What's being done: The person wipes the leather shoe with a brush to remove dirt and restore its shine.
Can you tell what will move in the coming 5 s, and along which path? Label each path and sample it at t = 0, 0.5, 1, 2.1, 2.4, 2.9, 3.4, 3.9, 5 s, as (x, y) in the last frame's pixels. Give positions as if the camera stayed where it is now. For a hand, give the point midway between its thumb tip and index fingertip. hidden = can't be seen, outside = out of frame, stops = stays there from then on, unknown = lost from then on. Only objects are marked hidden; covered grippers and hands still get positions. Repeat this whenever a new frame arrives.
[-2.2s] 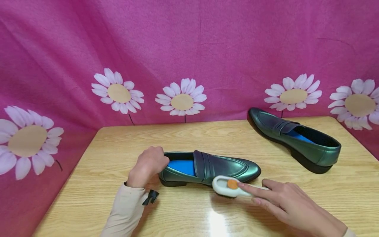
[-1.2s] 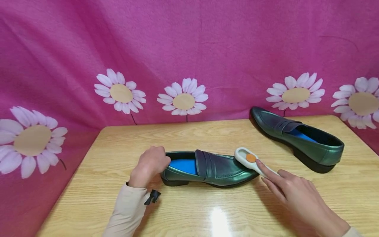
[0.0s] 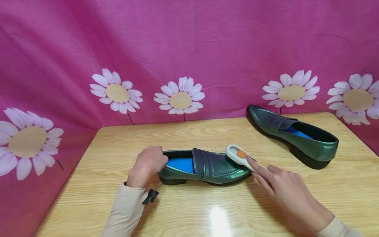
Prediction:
white shoe brush with orange button: (244, 158) (228, 153) (220, 153) (225, 157) (222, 165) (213, 149) (210, 150) (212, 168) (215, 168)
right hand: (247, 168) (235, 156) (227, 158) (232, 164) (230, 165) (219, 155) (216, 157) (221, 173) (222, 174)

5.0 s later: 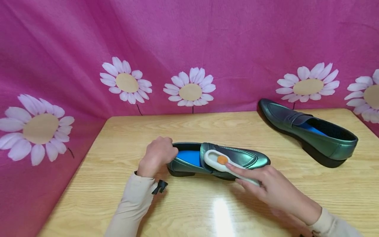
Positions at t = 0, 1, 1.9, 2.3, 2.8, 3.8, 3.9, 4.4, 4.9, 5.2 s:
green leather loafer: (216, 161) (216, 158) (218, 159) (217, 154) (219, 148) (218, 161) stops
white shoe brush with orange button: (225, 163) (228, 164) (241, 167) (265, 149) (283, 139) (237, 156) (226, 157) (196, 154) (208, 148) (199, 166)
left hand: (175, 146) (175, 151) (175, 150) (180, 140) (176, 146) (172, 177) (173, 178) (173, 183) stops
right hand: (232, 169) (233, 171) (247, 175) (270, 156) (286, 147) (245, 163) (234, 163) (204, 161) (213, 157) (206, 171)

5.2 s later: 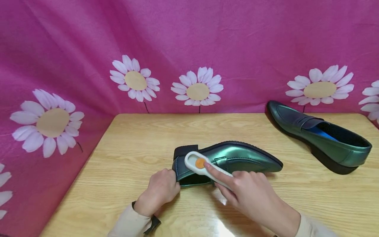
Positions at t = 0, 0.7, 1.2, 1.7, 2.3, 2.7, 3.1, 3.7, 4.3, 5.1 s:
white shoe brush with orange button: (204, 166) (211, 157) (211, 152) (205, 154) (203, 155) (194, 167) (192, 167) (193, 158) (201, 148) (203, 152)
left hand: (177, 182) (175, 177) (176, 166) (177, 159) (178, 157) (177, 159) (177, 166) (177, 167) stops
right hand: (212, 171) (216, 167) (216, 164) (212, 162) (210, 163) (204, 171) (203, 169) (204, 161) (207, 159) (210, 159)

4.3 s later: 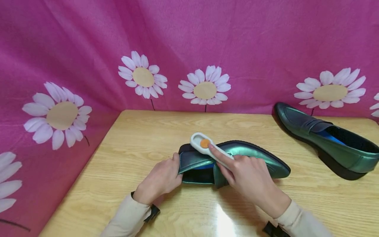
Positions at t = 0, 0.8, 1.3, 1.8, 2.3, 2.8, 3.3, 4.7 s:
white shoe brush with orange button: (208, 147) (210, 151) (207, 150) (205, 147) (197, 157) (194, 165) (194, 160) (193, 148)
right hand: (213, 158) (217, 158) (211, 160) (210, 156) (206, 162) (203, 166) (201, 165) (199, 156)

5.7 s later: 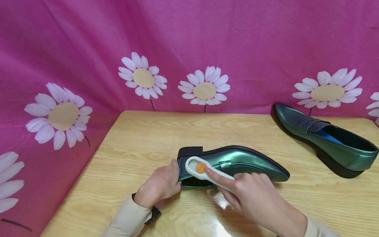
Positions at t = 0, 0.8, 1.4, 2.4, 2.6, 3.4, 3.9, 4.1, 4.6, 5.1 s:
white shoe brush with orange button: (205, 170) (214, 167) (215, 163) (225, 150) (228, 149) (246, 158) (242, 155) (248, 158) (245, 155) (249, 150)
left hand: (180, 174) (180, 172) (180, 172) (180, 170) (181, 171) (180, 171) (180, 169) (180, 170) (180, 170) (181, 166)
right hand: (215, 173) (222, 172) (222, 169) (231, 157) (235, 157) (250, 167) (249, 165) (251, 168) (251, 164) (259, 159)

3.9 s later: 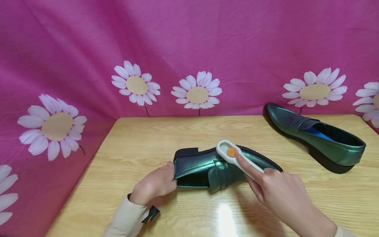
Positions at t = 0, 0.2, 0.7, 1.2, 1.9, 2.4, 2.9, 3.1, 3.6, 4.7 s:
white shoe brush with orange button: (235, 156) (241, 158) (237, 155) (241, 151) (252, 150) (267, 160) (242, 148) (278, 155) (236, 151) (257, 153)
right hand: (242, 165) (244, 168) (244, 164) (251, 159) (262, 158) (272, 168) (249, 158) (276, 164) (241, 160) (260, 162)

